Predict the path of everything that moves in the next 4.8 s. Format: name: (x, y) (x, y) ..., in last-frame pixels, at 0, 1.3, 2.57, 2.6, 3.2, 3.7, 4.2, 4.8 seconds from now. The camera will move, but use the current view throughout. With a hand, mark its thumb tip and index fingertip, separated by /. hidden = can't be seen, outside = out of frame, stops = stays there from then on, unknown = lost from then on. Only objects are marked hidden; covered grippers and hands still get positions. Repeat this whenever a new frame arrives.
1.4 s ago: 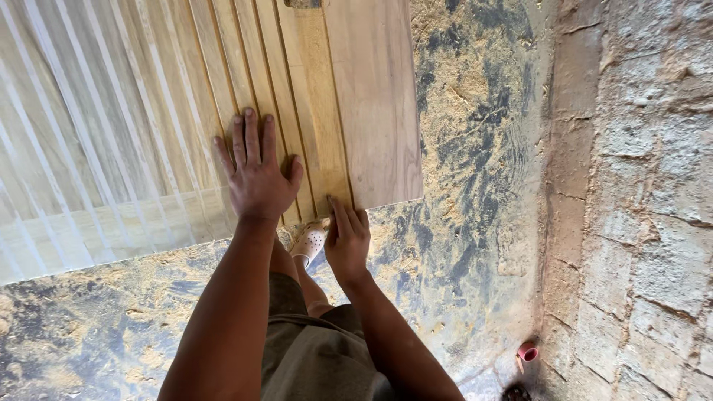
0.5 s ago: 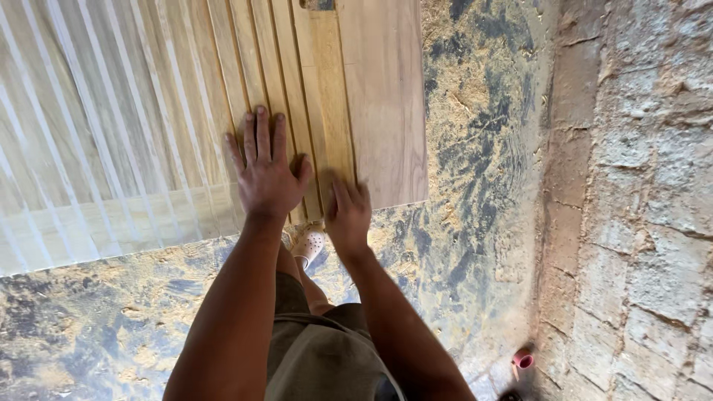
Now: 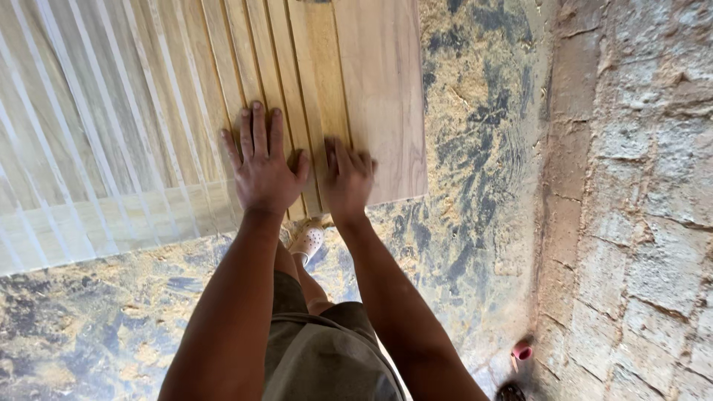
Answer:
small folded piece of brown sandpaper: (331, 143) (335, 164) (331, 120) (331, 124) (320, 32) (324, 97) (319, 85) (323, 56)
right hand: (334, 153)/(337, 139) (335, 171)/(339, 160) (330, 121)/(337, 108) (333, 132)/(340, 119) (281, 97)/(323, 40) (288, 157)/(325, 103) (283, 141)/(319, 90) (275, 69)/(316, 15)

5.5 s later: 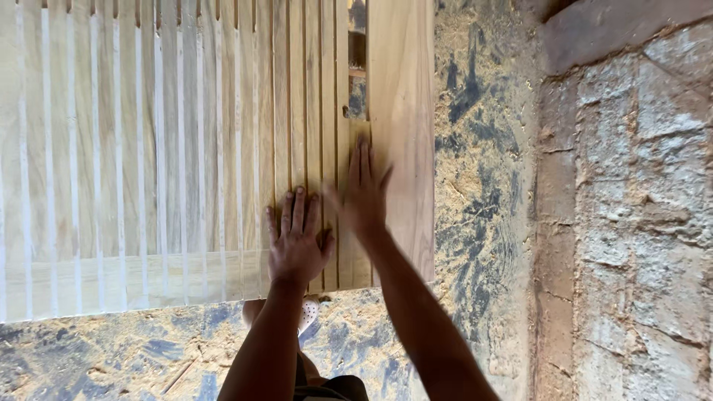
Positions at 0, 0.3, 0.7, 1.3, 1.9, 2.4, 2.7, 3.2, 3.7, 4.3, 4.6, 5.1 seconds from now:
small folded piece of brown sandpaper: (362, 139) (364, 143) hidden hidden hidden (350, 224) (351, 206) (353, 215) (354, 189) (352, 197) (349, 189) (344, 177)
left hand: (329, 230)/(311, 192) (331, 231)/(314, 196) (330, 246)/(314, 211) (371, 192)/(358, 150) (390, 236)/(362, 191) (384, 269)/(351, 230) (387, 247)/(353, 209) (392, 256)/(355, 217) (383, 226)/(354, 185) (367, 232)/(355, 196) (368, 169)/(351, 137) (363, 172)/(344, 144)
right hand: (323, 183)/(359, 146) (324, 187)/(360, 148) (332, 190)/(362, 151) (383, 153)/(396, 129) (373, 156)/(388, 131) stops

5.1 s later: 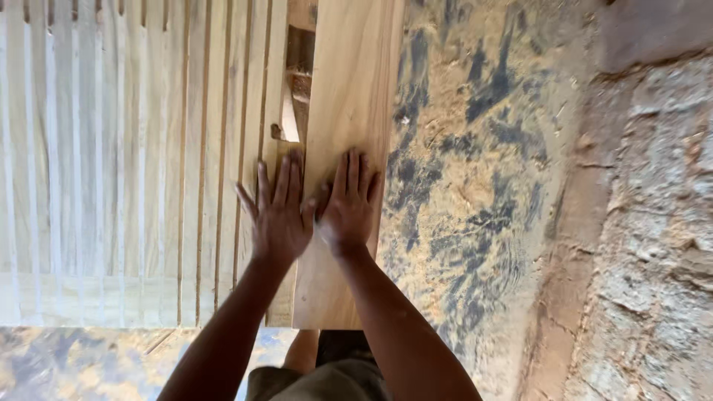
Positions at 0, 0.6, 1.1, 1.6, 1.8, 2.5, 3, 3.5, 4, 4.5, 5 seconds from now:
small folded piece of brown sandpaper: (290, 201) (288, 182) (287, 223) (289, 225) (289, 225) (289, 225) (289, 225) (289, 225) (289, 225) (289, 225) (288, 207)
left hand: (310, 201)/(291, 165) (309, 223)/(284, 188) (305, 261)/(283, 227) (225, 156)/(176, 134) (228, 152)/(181, 129) (228, 158)/(179, 131) (230, 156)/(180, 131) (227, 154)/(182, 129) stops
right hand: (326, 182)/(348, 153) (325, 187)/(342, 157) (324, 190)/(340, 160) (326, 187)/(343, 158) (327, 180)/(342, 152) (282, 166)/(284, 134) (291, 170)/(282, 130) (291, 169)/(283, 129) (287, 170)/(289, 123) (284, 169)/(276, 122) (264, 253)/(289, 209)

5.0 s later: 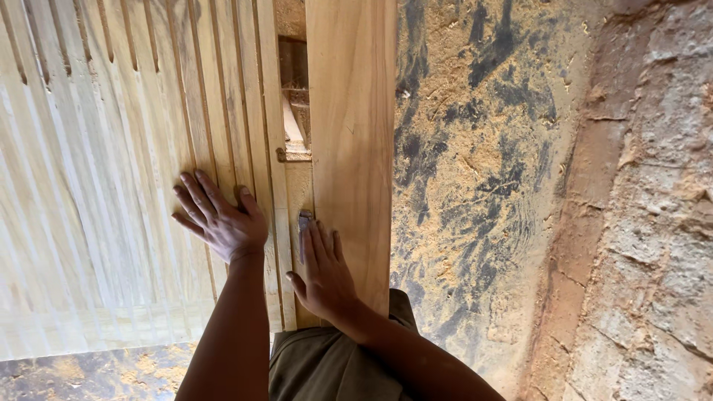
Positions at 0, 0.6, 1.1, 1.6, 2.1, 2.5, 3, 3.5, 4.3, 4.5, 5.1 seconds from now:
small folded piece of brown sandpaper: (305, 226) (314, 225) (315, 225) (318, 221) (318, 218) (312, 211) (308, 211) (298, 171) (301, 200) (302, 240) (306, 213)
left hand: (241, 186)/(193, 172) (367, 338)/(380, 317) outside outside outside/(463, 385) (303, 241)/(289, 208) (257, 227)/(220, 197) (255, 227)/(215, 193) stops
right hand: (290, 275)/(307, 233) (288, 275)/(311, 234) (287, 274)/(310, 241) (292, 271)/(314, 237) (291, 269)/(313, 235) (286, 261)/(304, 229) (276, 268)/(307, 230) (258, 231)/(294, 186) (253, 263)/(297, 213) (257, 298)/(297, 250) (263, 268)/(301, 222)

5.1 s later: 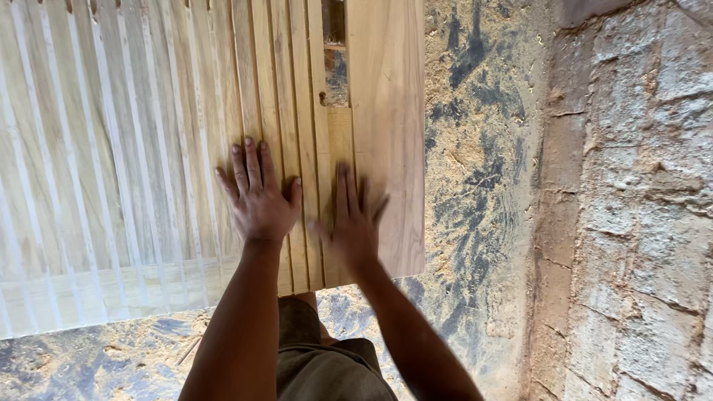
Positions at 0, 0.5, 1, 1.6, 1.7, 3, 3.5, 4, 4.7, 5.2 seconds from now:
small folded piece of brown sandpaper: (343, 168) (342, 179) (338, 189) (340, 197) (340, 165) (347, 162) (353, 199) (348, 227) (349, 263) (348, 249)
right hand: (307, 216)/(344, 171) (305, 225)/(343, 178) (305, 240)/(338, 195) (307, 246)/(340, 203) (305, 210)/(339, 168) (314, 204)/(349, 162) (314, 246)/(352, 199) (319, 272)/(350, 228) (320, 312)/(346, 267) (321, 297)/(350, 253)

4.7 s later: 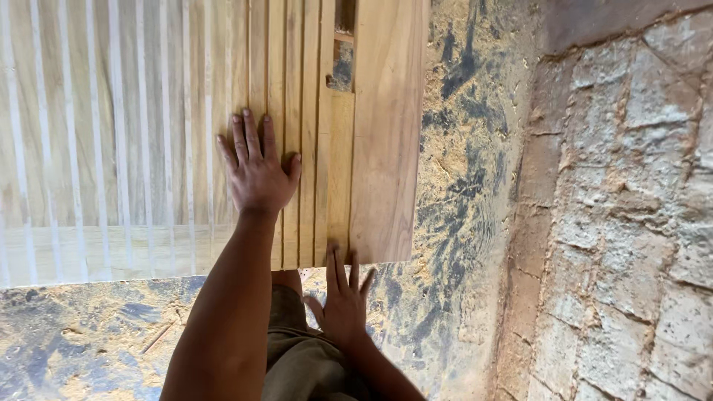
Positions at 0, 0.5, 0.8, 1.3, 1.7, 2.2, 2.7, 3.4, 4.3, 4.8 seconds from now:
small folded piece of brown sandpaper: (333, 246) (333, 233) (338, 247) (339, 248) (344, 248) (344, 209) (349, 164) (344, 208) (345, 108) (347, 99)
right hand: (299, 293)/(330, 250) (302, 278)/(334, 237) (303, 290)/(338, 246) (305, 287)/(339, 245) (309, 293)/(343, 252) (311, 255)/(345, 214) (312, 210)/(349, 172) (305, 260)/(343, 216) (306, 156)/(345, 120) (306, 140)/(349, 103)

